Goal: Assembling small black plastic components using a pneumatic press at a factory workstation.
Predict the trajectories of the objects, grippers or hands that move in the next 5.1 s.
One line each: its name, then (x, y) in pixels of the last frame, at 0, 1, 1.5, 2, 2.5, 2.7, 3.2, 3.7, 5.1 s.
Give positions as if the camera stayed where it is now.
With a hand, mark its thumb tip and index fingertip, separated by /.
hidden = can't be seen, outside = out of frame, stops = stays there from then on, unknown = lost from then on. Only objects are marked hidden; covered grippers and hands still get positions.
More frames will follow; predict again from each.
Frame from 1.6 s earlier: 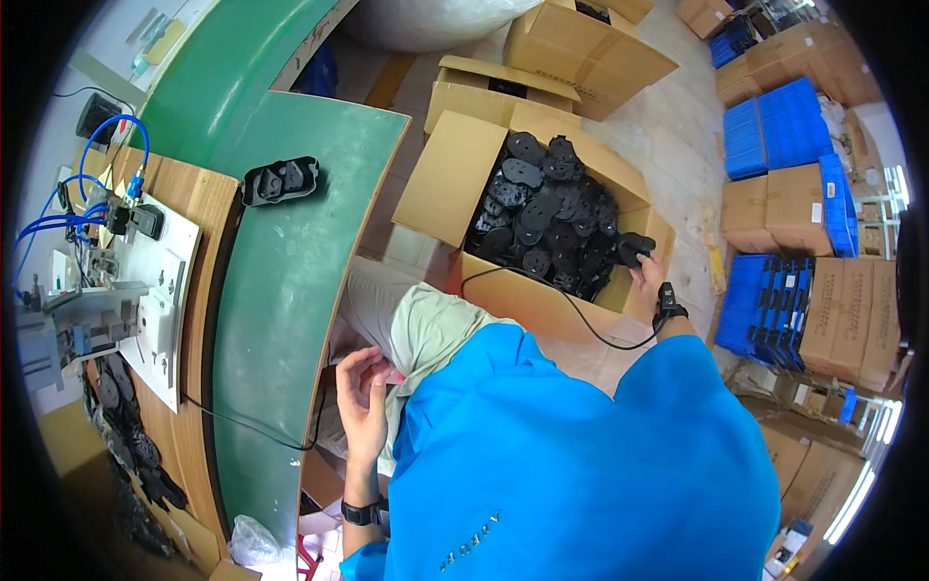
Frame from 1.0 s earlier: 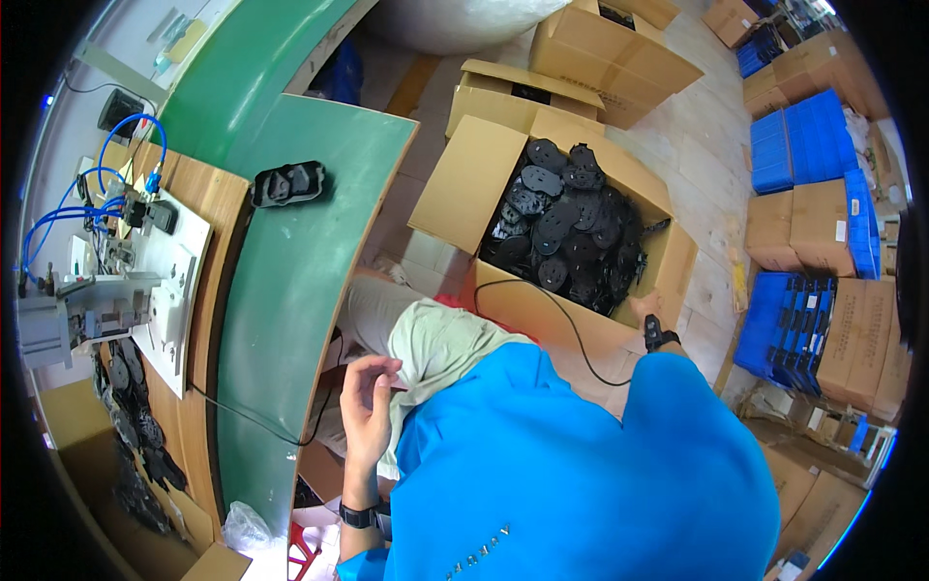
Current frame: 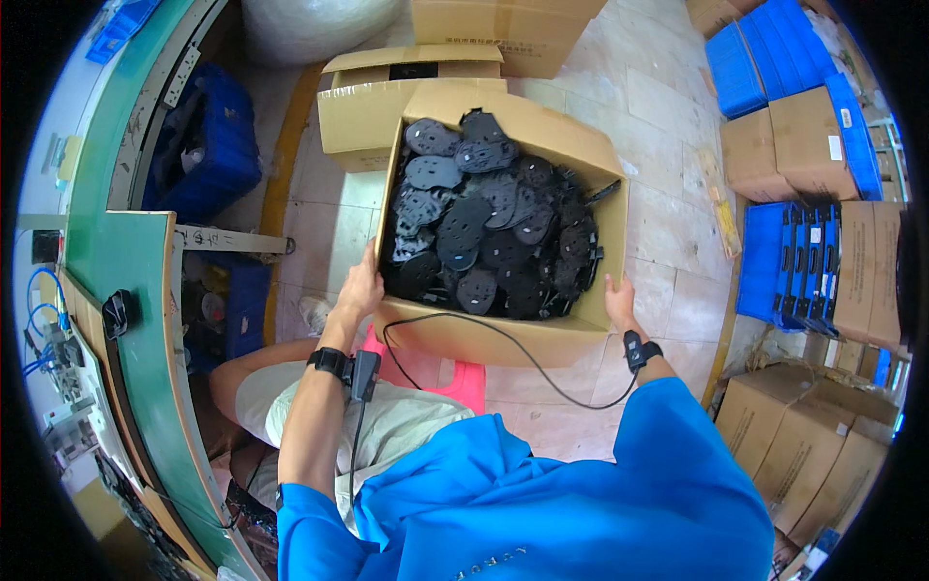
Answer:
open cardboard box of black parts: (496, 225) (503, 226) (497, 224) (492, 214) (258, 341) stops
black oval plastic plate: hidden hidden hidden hidden (171, 561) (171, 561) (179, 520) (147, 540) (101, 443)
left hand: (373, 275)/(369, 231) (374, 284)/(373, 242) (373, 289)/(366, 245) (301, 398)/(293, 364) (240, 572)/(212, 567) (218, 574)/(193, 575) (183, 522)/(168, 528) (159, 552)/(150, 549) (180, 523)/(169, 526)
right hand: (607, 272)/(611, 263) (613, 270)/(616, 262) (609, 266)/(612, 261) (597, 214)/(615, 189) (124, 366)/(107, 372) (138, 454)/(134, 464) (196, 454)/(180, 454) (190, 464)/(171, 466) (120, 421)/(110, 436)

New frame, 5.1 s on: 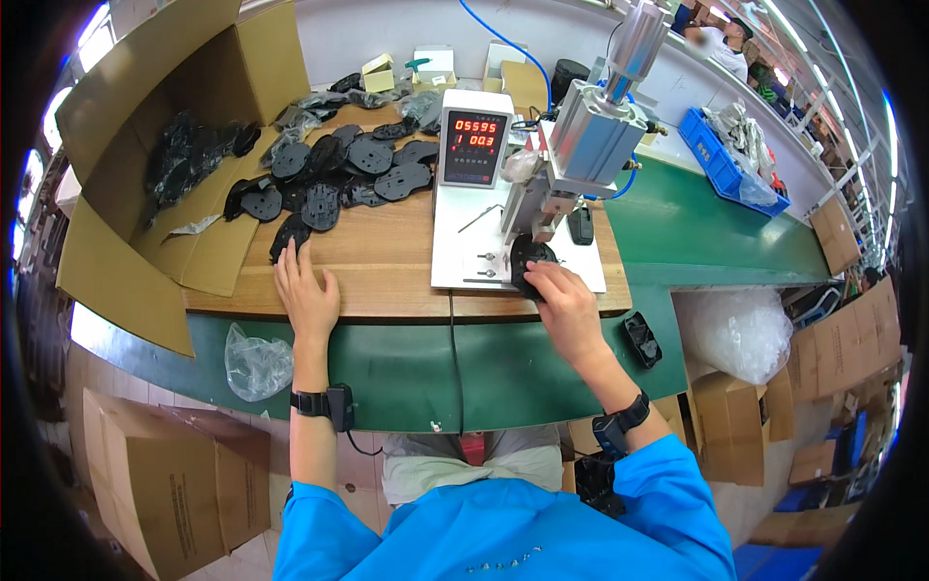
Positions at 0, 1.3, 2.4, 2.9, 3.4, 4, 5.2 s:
black oval plastic plate: (531, 264) (526, 259) (532, 268) (531, 270) (528, 269) (532, 263) (541, 368)
black oval plastic plate: (290, 237) (290, 237) (321, 264) (350, 286) (376, 296) (443, 266) (535, 266)
right hand: (543, 297)/(530, 276) (532, 284)/(524, 266) (536, 289)/(529, 276) (532, 294)/(525, 278) (527, 295)/(522, 279) (530, 288)/(526, 271) (544, 328)/(552, 284)

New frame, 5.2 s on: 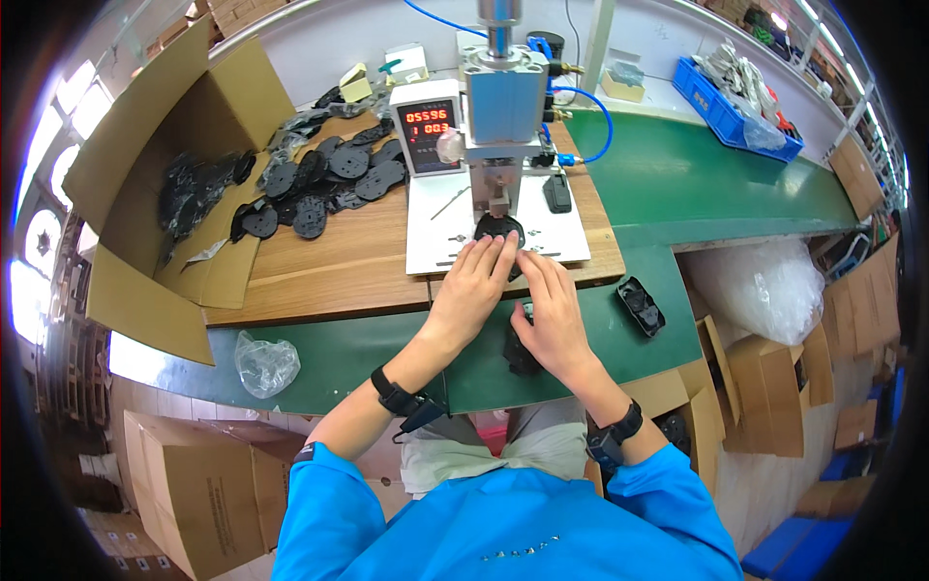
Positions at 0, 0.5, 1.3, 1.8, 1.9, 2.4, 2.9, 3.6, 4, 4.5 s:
black oval plastic plate: (499, 241) (498, 244) (491, 245) (495, 246) (495, 244) (489, 246) (540, 263) (559, 330) stops
black oval plastic plate: (345, 199) (345, 199) (341, 271) (354, 289) (355, 284) (350, 283) (473, 266) (498, 240) (499, 240) (490, 246)
left hand: (491, 274)/(510, 230) (418, 249)/(413, 208) (338, 292)/(343, 274) (366, 321)/(366, 288) (363, 314)/(363, 281) (357, 309)/(350, 277) (463, 305)/(487, 280) (484, 269)/(506, 232) (488, 274)/(507, 229) (344, 225)/(332, 202)
right hand: (525, 303)/(523, 257) (518, 272)/(509, 247) (512, 269)/(502, 250) (517, 270)/(508, 250) (518, 268)/(509, 246) (515, 270)/(504, 248) (550, 287)/(547, 262) (549, 341)/(552, 305) (513, 284)/(505, 247) (509, 282)/(496, 261)

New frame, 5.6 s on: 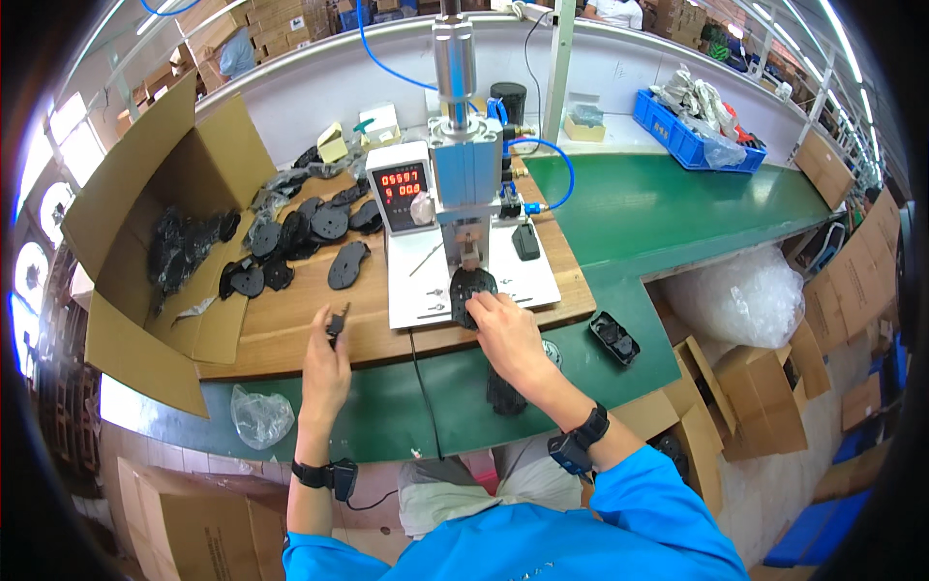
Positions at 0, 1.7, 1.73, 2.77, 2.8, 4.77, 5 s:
black oval plastic plate: (473, 296) (553, 358) stops
black oval plastic plate: (337, 324) (475, 292) (475, 293) (473, 298) (473, 293) (502, 372) (502, 373)
black oval plastic plate: (348, 264) (348, 264) (348, 264) (348, 264) (322, 275) (464, 328) (463, 306)
left hand: (341, 339)/(331, 315) (474, 328)/(494, 300) (472, 329)/(492, 300) (367, 280)/(336, 249) (354, 270)/(320, 244) (463, 342)/(493, 315) (470, 322)/(497, 294)
right hand: (484, 323)/(478, 314) (571, 383)/(569, 360) (571, 386)/(569, 363) (491, 323)/(476, 306) (490, 321)/(475, 305) (509, 402)/(503, 371) (511, 406)/(505, 374)

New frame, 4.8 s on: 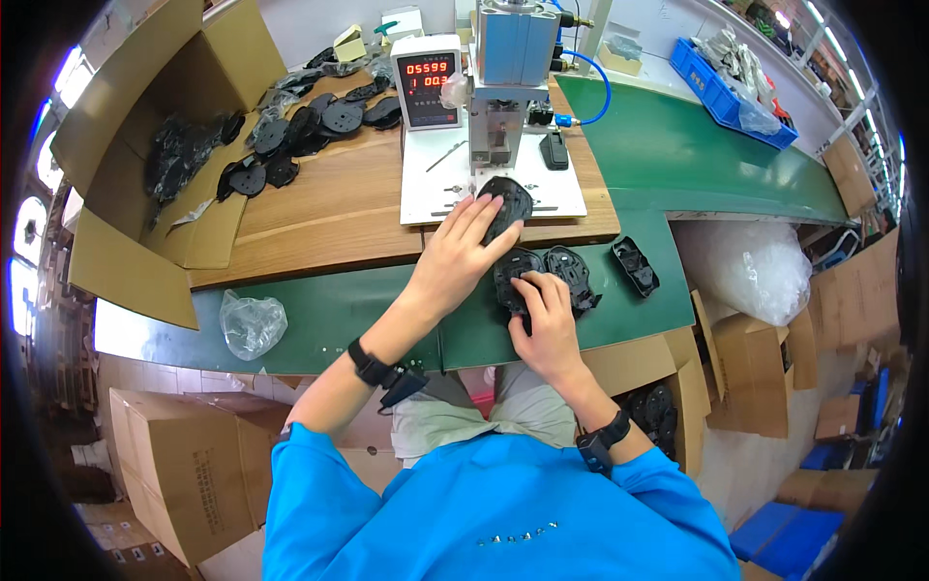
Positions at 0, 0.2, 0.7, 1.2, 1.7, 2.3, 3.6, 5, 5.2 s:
black oval plastic plate: (504, 206) (499, 187) (497, 184) (501, 189) (503, 189) (506, 190) (555, 270) stops
black oval plastic plate: (280, 171) (280, 171) (280, 171) (280, 171) (332, 188) (358, 233) (499, 188) (496, 194) (495, 194)
left hand: (479, 243)/(515, 217) (488, 224)/(520, 197) (487, 218)/(510, 173) (410, 193)/(404, 144) (357, 221)/(346, 195) (349, 267)/(359, 238) (481, 228)/(510, 203) (362, 149)/(366, 135) (350, 144)/(345, 119)
right hand: (521, 315)/(519, 279) (521, 320)/(519, 284) (527, 263)/(529, 221) (518, 231)/(509, 200) (514, 224)/(506, 207) (504, 221)/(497, 209) (548, 317)/(548, 277) (511, 233)/(505, 202) (507, 235)/(502, 203)

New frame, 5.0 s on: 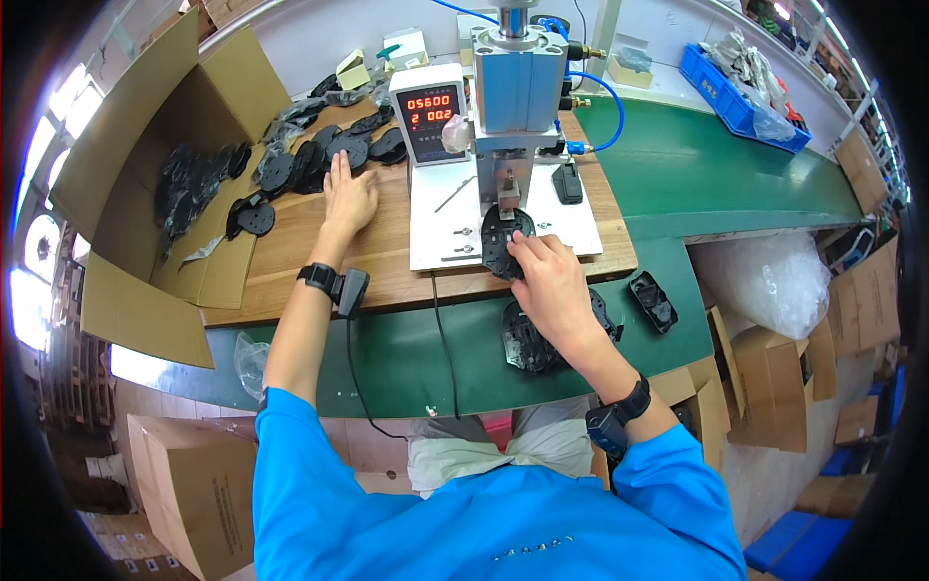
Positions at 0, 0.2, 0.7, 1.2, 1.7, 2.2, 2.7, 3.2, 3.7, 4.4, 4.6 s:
black oval plastic plate: (507, 241) (505, 241) (508, 239) (503, 238) (534, 244) (542, 329) (518, 333) stops
black oval plastic plate: (347, 151) (335, 146) (359, 237) (365, 262) (427, 250) (504, 233) stops
black oval plastic plate: hidden hidden hidden hidden hidden hidden (310, 180) (310, 180) (308, 158) (359, 262) (359, 269)
left hand: (369, 188)/(373, 172) (357, 182)/(350, 156) (350, 229)/(343, 210) (390, 302)/(381, 272) (420, 296)/(436, 262) (485, 273)/(524, 246) (492, 271)/(523, 233) (493, 280)/(508, 225) (326, 179)/(311, 151) (367, 286)/(366, 267) (363, 292)/(361, 271)
right hand: (524, 279)/(516, 247) (520, 281)/(514, 249) (525, 271)/(517, 246) (520, 273)/(513, 249) (545, 277)/(548, 246) (554, 361)/(551, 327) (543, 327)/(543, 287) (526, 275)/(516, 240) stops

